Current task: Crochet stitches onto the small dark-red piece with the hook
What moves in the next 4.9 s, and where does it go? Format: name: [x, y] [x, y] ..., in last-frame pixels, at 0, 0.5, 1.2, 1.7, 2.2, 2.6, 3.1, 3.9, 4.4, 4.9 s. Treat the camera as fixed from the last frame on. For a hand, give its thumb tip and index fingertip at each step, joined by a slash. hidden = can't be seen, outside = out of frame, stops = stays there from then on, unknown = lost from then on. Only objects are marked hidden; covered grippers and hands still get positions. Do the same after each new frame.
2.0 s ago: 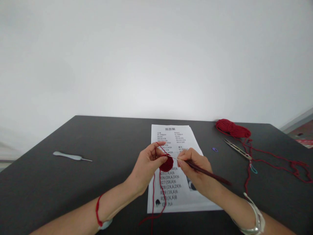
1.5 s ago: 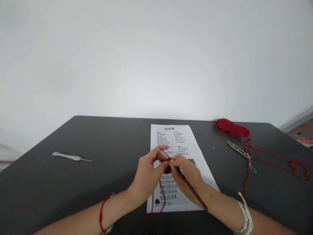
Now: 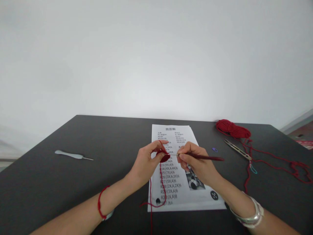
small round dark-red crochet piece: [165, 157] [168, 162] [163, 162] [161, 163] [159, 165] [161, 162] [168, 161] [166, 162] stops
crochet hook with dark-red handle: [196, 157] [183, 185] [198, 160] [198, 158] [200, 163] [194, 155] [189, 153] [198, 160] [189, 179] [180, 181]
left hand: [164, 154]/[168, 155] [172, 156]/[171, 143] [170, 156]/[169, 140] [169, 159]/[171, 142] [169, 162]/[172, 147] [170, 162]/[173, 147] [171, 158]/[170, 143] [169, 158]/[168, 143] stops
right hand: [179, 156]/[182, 159] [173, 167]/[168, 171] [181, 157]/[183, 157] [182, 157]/[184, 158] [183, 163]/[184, 162] [183, 156]/[187, 156] [180, 150]/[185, 154] [180, 156]/[183, 159] [176, 167]/[174, 174] [170, 168]/[169, 176]

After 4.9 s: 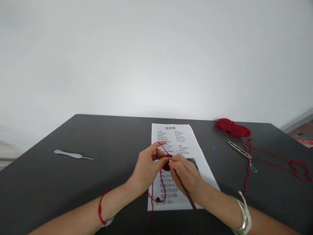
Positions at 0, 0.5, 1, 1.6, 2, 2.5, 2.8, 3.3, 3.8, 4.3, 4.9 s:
small round dark-red crochet piece: [167, 164] [168, 163] [165, 157] [167, 160] [169, 165] [168, 162] [167, 162] [165, 160] [164, 160] [167, 162] [168, 167]
crochet hook with dark-red handle: [181, 181] [188, 178] [196, 168] [195, 155] [191, 177] [194, 159] [191, 155] [197, 154] [200, 155] [192, 152] [181, 189]
left hand: [170, 158]/[168, 144] [172, 155]/[168, 140] [163, 152]/[168, 147] [167, 154]/[167, 155] [174, 158]/[171, 142] [173, 157]/[170, 141] [171, 157]/[170, 141] [170, 156]/[169, 140] [171, 156]/[169, 141] [174, 159]/[172, 143] [175, 160]/[169, 141]
right hand: [171, 169]/[170, 177] [173, 162]/[173, 167] [178, 158]/[181, 163] [181, 154]/[185, 156] [175, 164]/[175, 169] [180, 154]/[183, 157] [181, 152]/[186, 157] [184, 152]/[190, 155] [183, 153]/[189, 156] [182, 151]/[187, 154] [173, 167]/[168, 172]

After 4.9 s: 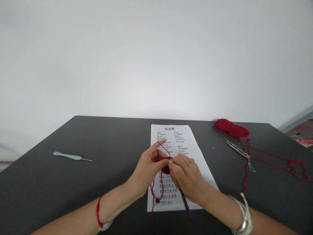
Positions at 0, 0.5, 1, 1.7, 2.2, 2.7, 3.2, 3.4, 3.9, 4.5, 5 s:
small round dark-red crochet piece: [166, 167] [163, 162] [159, 165] [165, 163] [165, 163] [166, 162] [166, 162] [165, 161] [166, 164] [163, 158] [166, 160]
crochet hook with dark-red handle: [180, 189] [198, 161] [199, 160] [194, 156] [199, 163] [198, 171] [197, 177] [187, 184] [180, 185] [193, 156] [190, 154]
left hand: [174, 161]/[168, 141] [169, 158]/[168, 141] [167, 162]/[171, 146] [170, 158]/[168, 144] [170, 157]/[167, 143] [170, 156]/[166, 143] [169, 155]/[165, 143] [169, 155]/[165, 144] [172, 159]/[170, 144] [164, 153]/[165, 142] [165, 155]/[166, 157]
right hand: [172, 167]/[167, 172] [182, 158]/[184, 160] [185, 161]/[188, 160] [180, 153]/[183, 156] [179, 159]/[182, 164] [178, 162]/[180, 166] [178, 164]/[178, 167] [173, 170]/[171, 176] [174, 165]/[167, 170] [178, 152]/[181, 158] [178, 153]/[182, 156]

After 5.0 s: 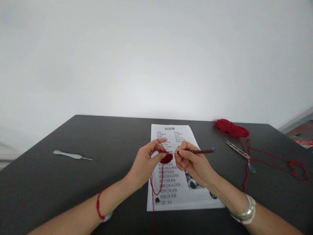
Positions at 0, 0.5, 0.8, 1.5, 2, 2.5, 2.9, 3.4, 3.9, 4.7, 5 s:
small round dark-red crochet piece: [166, 158] [167, 163] [165, 159] [162, 161] [161, 162] [159, 167] [168, 163] stops
crochet hook with dark-red handle: [190, 152] [184, 182] [195, 155] [201, 163] [202, 163] [196, 157] [189, 153] [197, 156] [199, 168] [185, 179] [183, 179]
left hand: [166, 153]/[166, 155] [172, 157]/[171, 141] [169, 154]/[168, 137] [168, 157]/[171, 141] [166, 159]/[170, 143] [166, 166]/[173, 153] [171, 159]/[171, 147] [169, 157]/[169, 144] [169, 156]/[167, 143] [172, 156]/[169, 143] [172, 155]/[169, 141]
right hand: [178, 152]/[182, 155] [173, 165]/[169, 170] [181, 153]/[183, 155] [182, 160]/[184, 161] [182, 162]/[184, 163] [185, 160]/[188, 160] [179, 150]/[183, 154] [181, 154]/[185, 157] [178, 160]/[181, 164] [172, 165]/[168, 170] [173, 163]/[169, 168]

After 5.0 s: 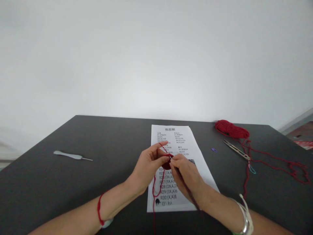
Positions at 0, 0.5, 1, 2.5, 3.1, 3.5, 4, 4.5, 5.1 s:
small round dark-red crochet piece: [167, 163] [165, 158] [163, 159] [168, 162] [168, 164] [168, 169] [164, 163] [160, 165] [163, 163]
crochet hook with dark-red handle: [183, 181] [195, 174] [188, 184] [190, 155] [185, 154] [185, 183] [197, 161] [200, 162] [190, 154]
left hand: [172, 157]/[169, 143] [165, 153]/[166, 156] [164, 153]/[167, 153] [171, 157]/[170, 144] [171, 161]/[171, 147] [174, 162]/[171, 144] [170, 158]/[170, 142] [168, 162]/[172, 147] [169, 161]/[172, 148]
right hand: [173, 165]/[170, 170] [177, 161]/[178, 165] [175, 170]/[174, 177] [178, 152]/[181, 155] [177, 152]/[181, 156] [172, 166]/[171, 171] [181, 157]/[183, 158] [182, 163]/[185, 162] [181, 155]/[185, 156]

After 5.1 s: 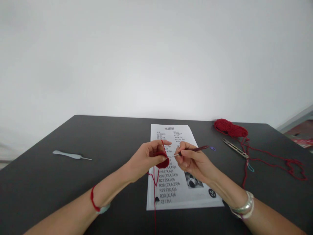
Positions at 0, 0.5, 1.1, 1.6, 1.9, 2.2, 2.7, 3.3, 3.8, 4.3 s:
small round dark-red crochet piece: [162, 161] [166, 162] [164, 162] [165, 160] [165, 160] [164, 159] [166, 162] [164, 156] stops
crochet hook with dark-red handle: [189, 151] [191, 152] [198, 159] [189, 183] [188, 177] [184, 181] [183, 179] [192, 160] [191, 155] [188, 180]
left hand: [168, 159]/[172, 146] [172, 158]/[171, 144] [168, 156]/[169, 144] [169, 153]/[166, 144] [168, 154]/[166, 144] [166, 153]/[166, 143] [171, 156]/[168, 143] [166, 150]/[164, 138] [162, 151]/[163, 154] [162, 152]/[164, 153]
right hand: [180, 152]/[184, 154] [180, 150]/[184, 152] [180, 155]/[183, 159] [174, 166]/[173, 172] [175, 162]/[174, 167] [172, 166]/[172, 174] [173, 163]/[171, 170] [176, 152]/[179, 157] [179, 150]/[182, 156] [175, 165]/[173, 173]

